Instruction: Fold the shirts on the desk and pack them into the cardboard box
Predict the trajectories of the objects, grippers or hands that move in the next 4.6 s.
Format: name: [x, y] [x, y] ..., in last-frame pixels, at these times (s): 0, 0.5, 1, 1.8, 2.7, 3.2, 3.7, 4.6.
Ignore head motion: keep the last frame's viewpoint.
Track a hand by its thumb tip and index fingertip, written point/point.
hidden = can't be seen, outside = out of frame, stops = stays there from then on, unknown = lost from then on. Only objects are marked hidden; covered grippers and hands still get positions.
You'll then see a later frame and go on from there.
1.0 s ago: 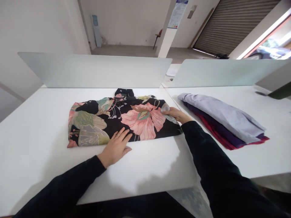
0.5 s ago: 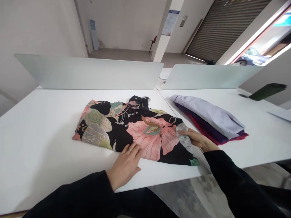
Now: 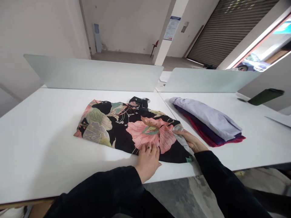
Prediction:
black floral shirt: [133, 130] [131, 129] [130, 128] [118, 124] [107, 124] stops
left hand: [161, 164]/[158, 147] [158, 151]/[158, 149] [156, 150]/[159, 143] [135, 135]/[137, 127] [93, 131]/[92, 133] [93, 125]/[95, 122] [75, 128]/[73, 121] [80, 130]/[78, 134]
right hand: [171, 132]/[175, 131] [169, 129]/[170, 128] [166, 127]/[167, 125] [132, 101]/[134, 98] [120, 131]/[116, 126] [122, 137]/[117, 131] [122, 136]/[119, 132] [131, 143]/[129, 146]

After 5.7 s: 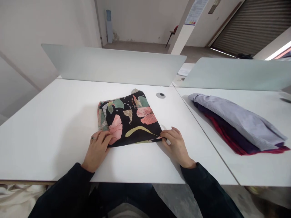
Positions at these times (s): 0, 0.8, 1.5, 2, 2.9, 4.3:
left hand: [105, 144]/[113, 137] [103, 146]/[108, 139] [103, 100]/[103, 101] [104, 107]/[102, 104] [108, 119]/[107, 124] [100, 134]/[95, 126]
right hand: [164, 137]/[159, 138] [159, 142]/[158, 145] [158, 141]/[156, 144] [156, 143]/[154, 144] [156, 143]/[153, 144] [156, 132]/[154, 127]

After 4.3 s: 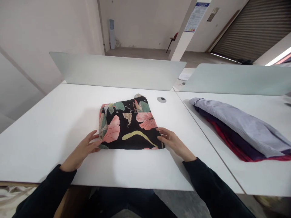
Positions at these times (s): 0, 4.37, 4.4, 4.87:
black floral shirt: [129, 125] outside outside outside
left hand: [102, 138]/[97, 130] outside outside outside

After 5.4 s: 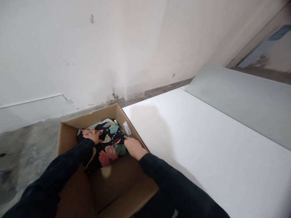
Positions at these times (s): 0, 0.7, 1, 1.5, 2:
black floral shirt: [103, 145] [112, 138] hidden hidden hidden
left hand: [107, 136]/[106, 132] [166, 154]/[161, 156] [233, 206]/[226, 206] outside unknown
right hand: [128, 144]/[126, 145] [215, 176]/[214, 182] outside unknown

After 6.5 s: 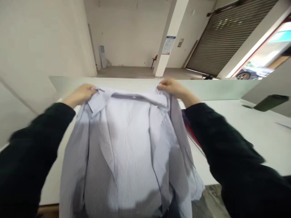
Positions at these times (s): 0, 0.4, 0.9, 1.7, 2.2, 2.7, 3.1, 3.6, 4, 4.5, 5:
lavender striped shirt: [130, 157] [135, 177] [131, 158] [131, 152] [132, 169] [129, 174] [130, 174] [128, 166] [128, 166] [125, 169] [122, 174]
left hand: [95, 90]/[94, 94] [98, 99]/[98, 104] [100, 96]/[100, 98] [102, 98]/[99, 95] [81, 131]/[80, 122] [46, 129]/[53, 124] [95, 134]/[97, 128] [98, 123]/[97, 116] [94, 154]/[98, 142] outside outside

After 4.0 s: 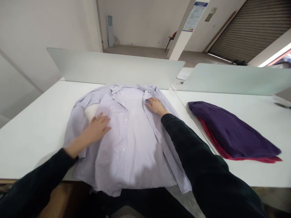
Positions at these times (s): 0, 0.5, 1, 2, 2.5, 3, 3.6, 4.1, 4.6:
lavender striped shirt: [128, 137] [127, 137] [125, 139] [127, 139] [129, 138] [131, 139] [132, 138] [133, 134] [133, 134]
left hand: [108, 127]/[111, 121] [104, 189]/[121, 173] [103, 180]/[118, 175] [127, 188]/[131, 182] [131, 192]/[135, 183] [132, 202]/[140, 192] outside/[140, 198] [129, 195]/[137, 189] [147, 178]/[153, 175]
right hand: [147, 104]/[147, 100] [124, 99]/[126, 98] [116, 95]/[115, 96] [128, 87]/[128, 89] [133, 90]/[134, 93] [137, 89]/[136, 90] [140, 99]/[138, 97] [184, 174]/[180, 174] [216, 188]/[213, 178]

